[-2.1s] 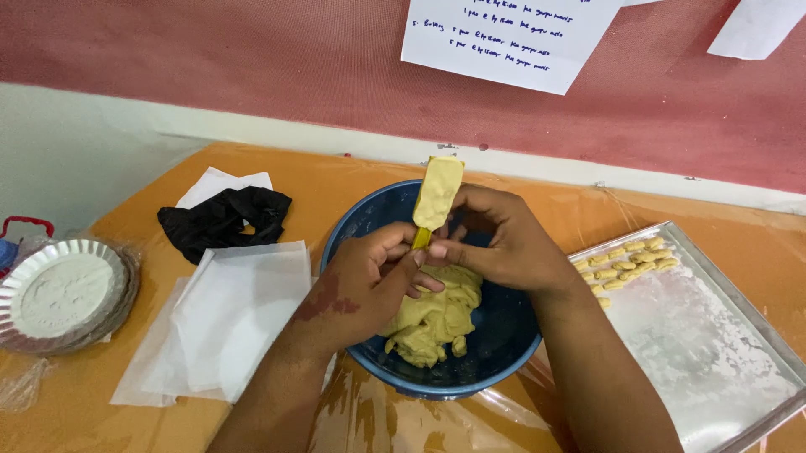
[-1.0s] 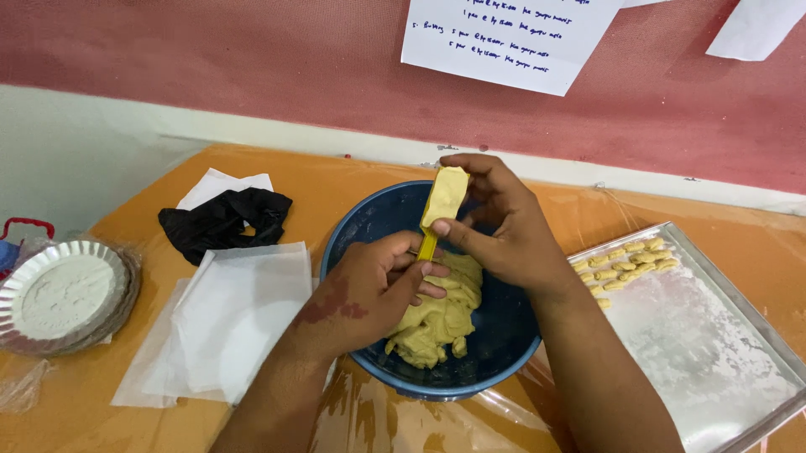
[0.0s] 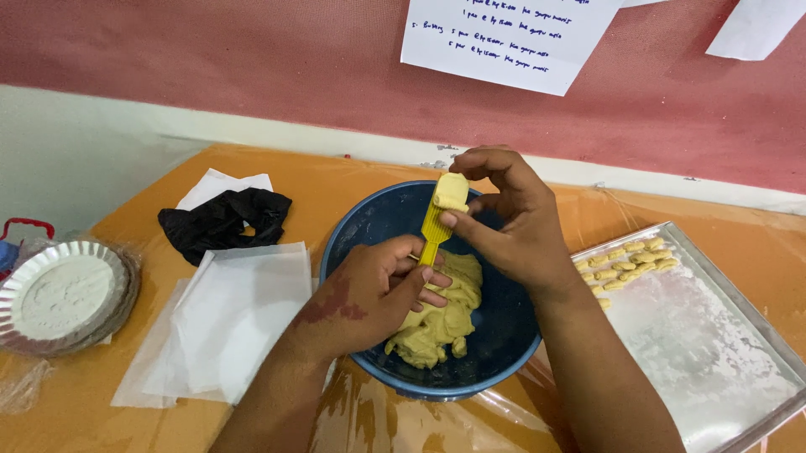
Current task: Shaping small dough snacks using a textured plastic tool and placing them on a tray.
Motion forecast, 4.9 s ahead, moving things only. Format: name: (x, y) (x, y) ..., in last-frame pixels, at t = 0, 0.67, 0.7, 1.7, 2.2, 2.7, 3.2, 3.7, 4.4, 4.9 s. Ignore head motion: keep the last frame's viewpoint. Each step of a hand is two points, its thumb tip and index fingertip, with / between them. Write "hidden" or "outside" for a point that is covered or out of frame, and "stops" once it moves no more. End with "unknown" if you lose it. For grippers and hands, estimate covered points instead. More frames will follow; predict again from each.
yellow ridged plastic paddle: (441, 216) (440, 217) (440, 217) (447, 218) (404, 176) (400, 173) (407, 178) (411, 180) (412, 181) (398, 176)
small dough piece: (451, 193) (457, 187) (458, 187) (510, 158) (745, 133) (790, 165) (626, 299) stops
left hand: (429, 270)/(443, 268) (426, 271)/(445, 268) (426, 270)/(445, 268) (430, 268)/(447, 267) (423, 238)/(431, 233) (421, 237)/(427, 229) (424, 239)/(430, 235) (428, 240)/(433, 238) (425, 241)/(433, 239) (420, 236)/(412, 215)
right hand: (444, 210)/(463, 159) (447, 199)/(465, 163) (446, 199)/(465, 161) (512, 161)/(508, 143) (729, 127)/(752, 122) (767, 171)/(775, 179) (627, 308)/(623, 295) (621, 307)/(620, 298) (630, 299)/(621, 297) (656, 247)/(668, 228)

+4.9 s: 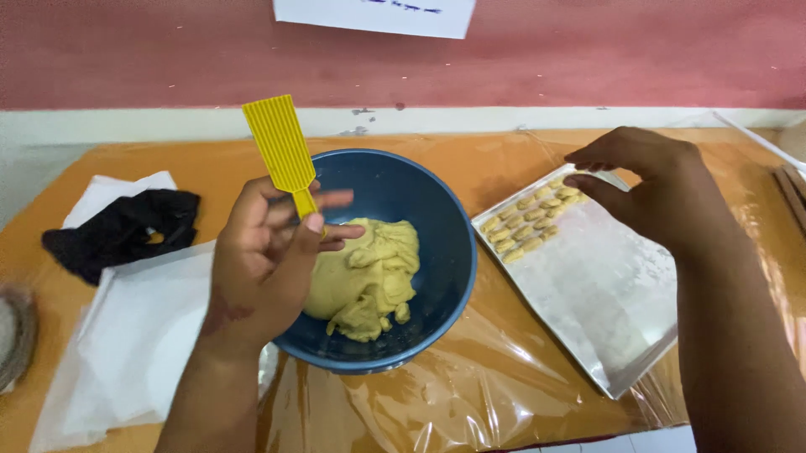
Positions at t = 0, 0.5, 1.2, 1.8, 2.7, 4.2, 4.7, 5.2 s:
yellow ridged plastic paddle: (283, 154) (216, 165) (290, 177) (320, 190) (342, 186) (338, 189) (337, 197) (316, 186)
small dough piece: hidden hidden (364, 202) (369, 216) (378, 219) (358, 242) (363, 244) (377, 236)
left hand: (319, 215)/(314, 193) (270, 215)/(257, 182) (314, 216)/(318, 204) (307, 218)/(315, 200) (333, 220)/(344, 202) (347, 232)/(372, 237) (354, 239)/(368, 245) (336, 225)/(350, 223)
right hand: (568, 184)/(576, 164) (367, 258)/(348, 268) (363, 207)/(356, 190) (370, 231)/(357, 207) (395, 229)/(381, 205) (372, 245)/(362, 232) (377, 249)/(368, 243) (390, 243)/(388, 235)

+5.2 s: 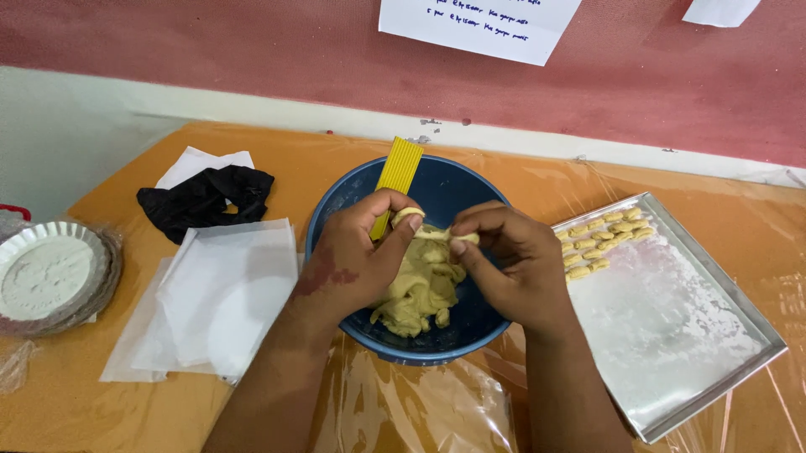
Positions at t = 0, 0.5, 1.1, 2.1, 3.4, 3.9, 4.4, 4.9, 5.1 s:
yellow ridged plastic paddle: (395, 180) (387, 178) (408, 210) (421, 198) (417, 232) (414, 235) (413, 240) stops
small dough piece: (443, 234) (482, 202) (458, 225) (475, 234) (441, 230) (435, 234) (434, 240) stops
left hand: (408, 218)/(419, 218) (399, 206)/(418, 206) (426, 261)/(417, 241) (402, 219)/(423, 233) (427, 230)/(425, 253) (434, 228)/(422, 253) (435, 239)/(424, 256) (426, 228)/(422, 258) (434, 242)/(426, 261)
right hand: (454, 242)/(455, 234) (469, 225)/(491, 195) (468, 221)/(445, 208) (467, 230)/(463, 233) (450, 236)/(449, 212) (452, 238)/(444, 222) (454, 238)/(446, 228) (466, 225)/(448, 217) (454, 237)/(445, 226)

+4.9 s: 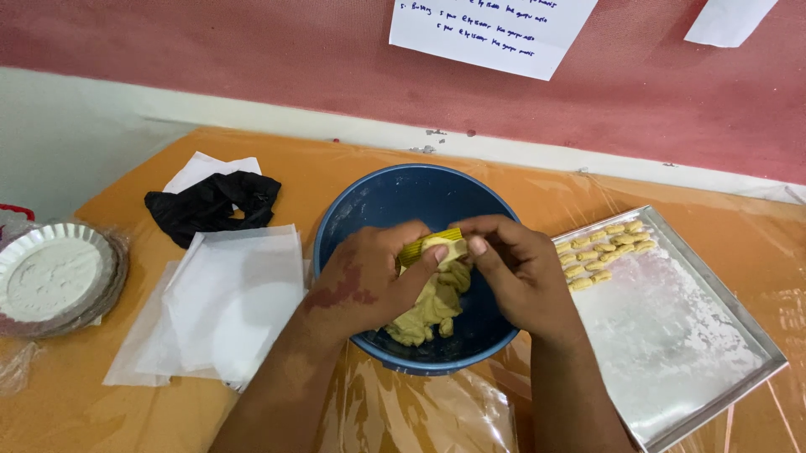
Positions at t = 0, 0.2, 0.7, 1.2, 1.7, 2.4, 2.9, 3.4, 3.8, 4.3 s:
left hand: (436, 238)/(431, 267) (442, 252)/(434, 271) (446, 260)/(444, 262) (437, 241)/(436, 262) (451, 249)/(431, 267) (431, 240)/(430, 256) (442, 254)/(444, 258) (442, 253)/(440, 267) (428, 241)/(436, 265) (427, 244)/(445, 252)
right hand: (474, 236)/(456, 228) (462, 247)/(452, 236) (456, 246)/(449, 240) (474, 228)/(451, 237) (460, 245)/(452, 237) (465, 247)/(454, 221) (457, 245)/(452, 242) (459, 247)/(451, 241) (464, 247)/(450, 230) (468, 248)/(454, 221)

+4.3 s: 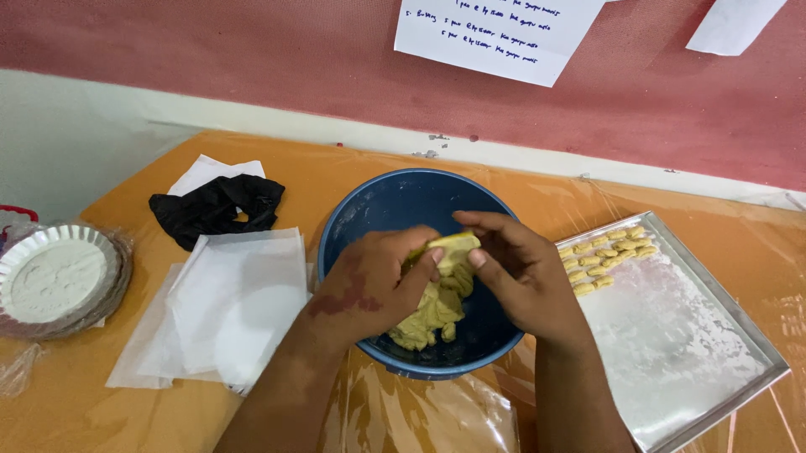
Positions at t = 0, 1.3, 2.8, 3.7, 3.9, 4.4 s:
yellow ridged plastic paddle: (436, 248) (454, 237) (452, 248) (452, 227) (452, 223) (456, 217)
small dough piece: (453, 248) (451, 264) (446, 273) (454, 242) (452, 242) (454, 236)
left hand: (431, 247)/(449, 256) (442, 259)/(452, 205) (443, 266)/(441, 258) (451, 250)/(445, 239) (445, 261)/(443, 275) (440, 253)/(442, 270)
right hand: (471, 252)/(458, 224) (453, 265)/(459, 226) (461, 259)/(456, 259) (465, 252)/(460, 258) (465, 255)/(462, 254) (460, 255)/(458, 234)

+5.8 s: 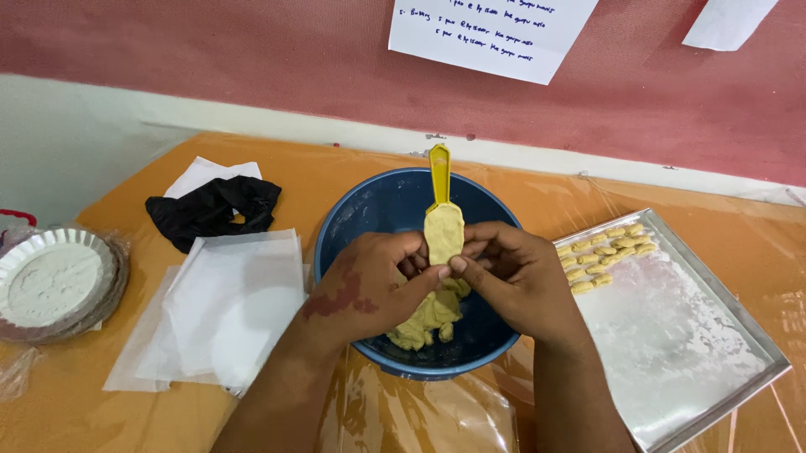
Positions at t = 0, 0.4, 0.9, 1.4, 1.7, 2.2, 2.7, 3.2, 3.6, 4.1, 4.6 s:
yellow ridged plastic paddle: (443, 213) (448, 213) (451, 242) (453, 249) (449, 248) (453, 235) (456, 215) (456, 211) (457, 207) (452, 240) (452, 244)
small dough piece: (443, 234) (448, 232) (446, 265) (447, 273) (444, 272) (450, 254) (453, 234) (453, 232) (454, 228) (448, 258) (448, 263)
left hand: (445, 263)/(433, 276) (437, 254)/(432, 280) (433, 246)/(443, 235) (441, 269)/(445, 262) (435, 260)/(438, 263) (442, 257)/(443, 250) (446, 259)/(435, 271) (432, 255)/(429, 283) (444, 246)/(439, 246) (446, 263)/(440, 258) (437, 261)/(440, 248)
right hand: (452, 263)/(450, 238) (454, 264)/(453, 241) (457, 258)/(453, 247) (459, 254)/(455, 249) (453, 268)/(452, 254) (457, 254)/(453, 246) (456, 255)/(454, 244) (455, 260)/(449, 242) (457, 263)/(452, 239) (457, 264)/(454, 251) (456, 267)/(452, 257)

